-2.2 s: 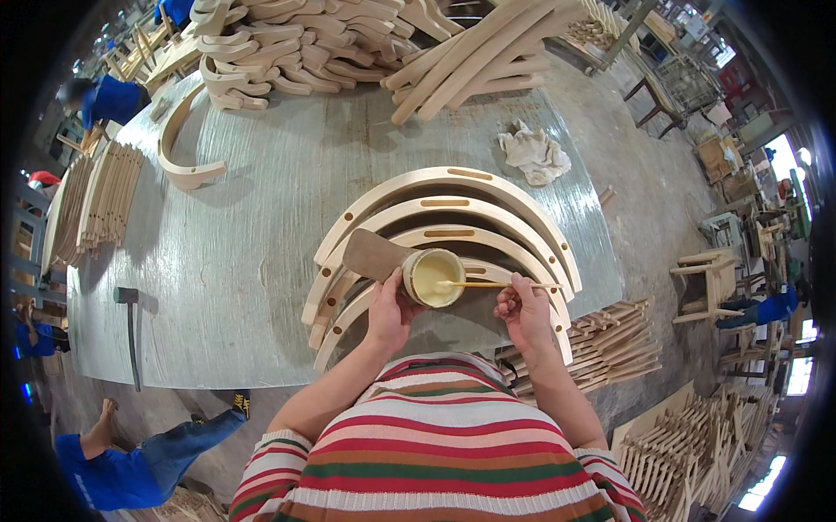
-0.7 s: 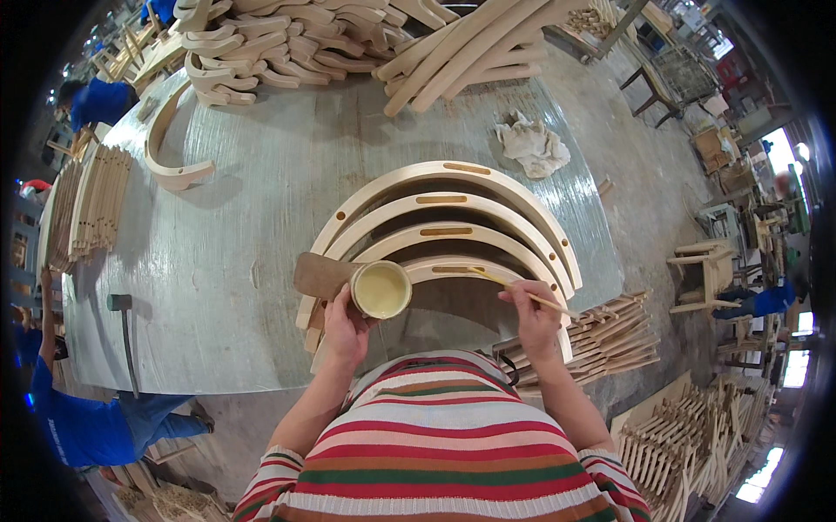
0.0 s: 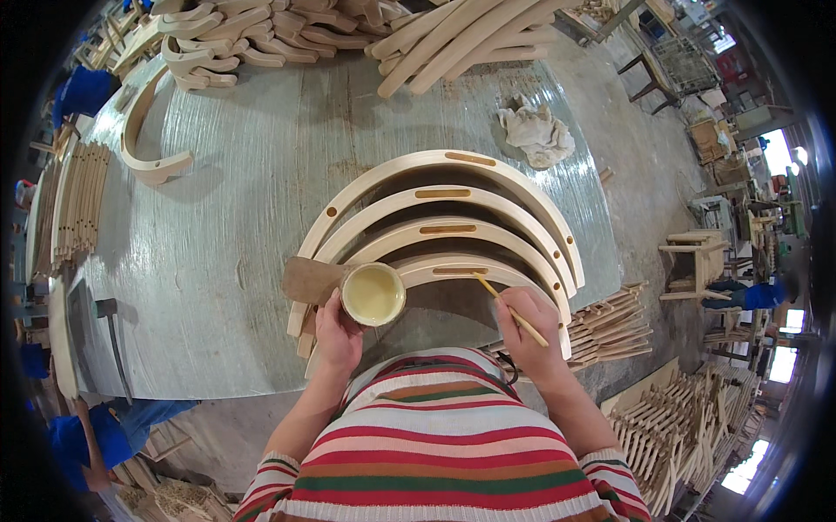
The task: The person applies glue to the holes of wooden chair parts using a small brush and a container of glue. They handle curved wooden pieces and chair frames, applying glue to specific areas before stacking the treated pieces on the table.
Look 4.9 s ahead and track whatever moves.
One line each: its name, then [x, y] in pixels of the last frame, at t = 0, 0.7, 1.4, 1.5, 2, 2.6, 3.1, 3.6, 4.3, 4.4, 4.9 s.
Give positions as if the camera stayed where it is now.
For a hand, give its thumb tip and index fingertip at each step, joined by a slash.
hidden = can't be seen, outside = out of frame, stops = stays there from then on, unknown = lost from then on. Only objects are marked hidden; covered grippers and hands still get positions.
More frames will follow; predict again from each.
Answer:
glue container with brown flap: [371, 295] [372, 300] [373, 298] [373, 297] [372, 295] [372, 295] [368, 291] [406, 257] [576, 182] stops
small glue brush: [511, 309] [473, 303] [466, 303] [480, 304] [505, 309] [455, 320] [518, 313] [548, 321] [610, 243] [607, 236] [591, 222]
left hand: [334, 293]/[348, 286] [335, 300]/[344, 295] [336, 297]/[346, 291] [336, 297]/[347, 291] [337, 294]/[351, 287] [344, 289]/[363, 280] [335, 287]/[357, 276] [350, 259]/[372, 241] [543, 155]/[540, 162] [544, 158]/[541, 166] [439, 136]/[429, 126]
right hand: [499, 304]/[505, 305] [470, 312]/[476, 308] [465, 311]/[466, 304] [476, 310]/[477, 304] [502, 307]/[508, 310] [463, 308]/[466, 307] [517, 301]/[523, 302] [535, 318]/[536, 314] [608, 258]/[602, 251] [603, 254]/[597, 247] [580, 240]/[568, 234]

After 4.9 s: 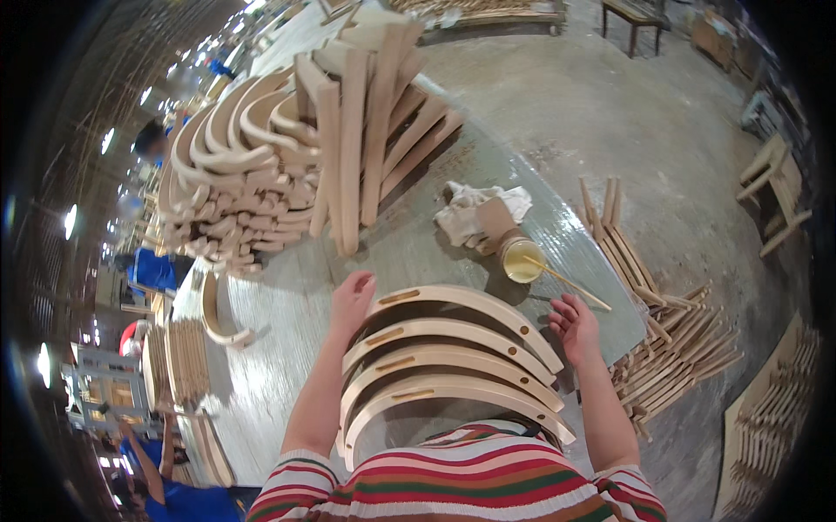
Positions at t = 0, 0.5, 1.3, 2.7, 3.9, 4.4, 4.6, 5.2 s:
nested set of four curved wooden rails: [425, 346] [403, 344] [377, 347] [282, 386] [301, 378] [262, 383] [240, 375] [234, 373]
single curved wooden rail: [210, 311] [210, 311] [210, 311] [210, 311] [204, 352] [195, 391] [195, 385] [184, 384]
left hand: [376, 284]/[371, 275] [369, 424]/[328, 385] [330, 399]/[300, 363] [321, 447]/[317, 438] [226, 362]/[215, 361] [226, 404]/[213, 403] [226, 399]/[214, 398] [223, 390]/[218, 388]
right hand: [575, 299]/[565, 295] [529, 415]/[548, 346] [505, 401]/[510, 343] [360, 442]/[325, 409] [359, 451]/[347, 415] [318, 440]/[304, 408] [288, 430]/[277, 401] [272, 428]/[264, 400]

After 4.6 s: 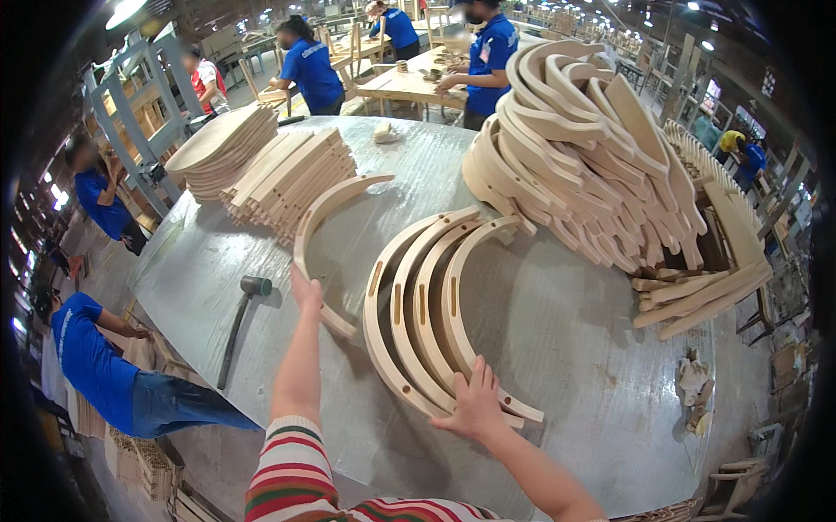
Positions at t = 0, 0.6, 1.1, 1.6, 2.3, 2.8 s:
nested set of four curved wooden rails: [414, 299] [397, 283] [396, 318] [392, 250] [396, 210] [396, 210]
single curved wooden rail: [306, 228] [308, 216] [331, 212] stops
left hand: [312, 281]/[292, 261] [333, 274]/[324, 262] [397, 405]/[366, 382] [406, 315]/[367, 306] [461, 432]/[458, 430] [572, 486]/[569, 494]
right hand: [435, 422]/[462, 382] [401, 398]/[431, 361] [438, 437]/[458, 393] [441, 348]/[453, 304] [512, 466]/[512, 462] [581, 479]/[555, 472]

